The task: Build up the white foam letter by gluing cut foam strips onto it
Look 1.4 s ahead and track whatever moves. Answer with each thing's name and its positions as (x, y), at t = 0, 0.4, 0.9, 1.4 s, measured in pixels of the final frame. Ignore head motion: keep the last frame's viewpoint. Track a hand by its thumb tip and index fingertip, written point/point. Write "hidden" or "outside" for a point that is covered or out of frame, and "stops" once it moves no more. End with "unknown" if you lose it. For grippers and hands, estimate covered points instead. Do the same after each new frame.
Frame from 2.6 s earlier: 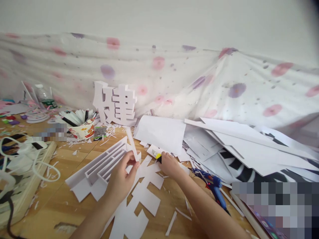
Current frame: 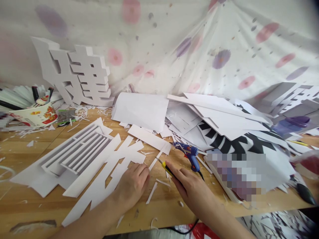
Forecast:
yellow and black utility knife: (169, 171) (169, 172) (177, 166) (177, 165)
left hand: (147, 173)/(150, 175) (146, 172)/(146, 172) (143, 169)/(141, 176) (142, 172)/(140, 182)
right hand: (174, 177)/(166, 162) (174, 176)/(166, 161) (178, 172)/(174, 154) (178, 172)/(174, 154)

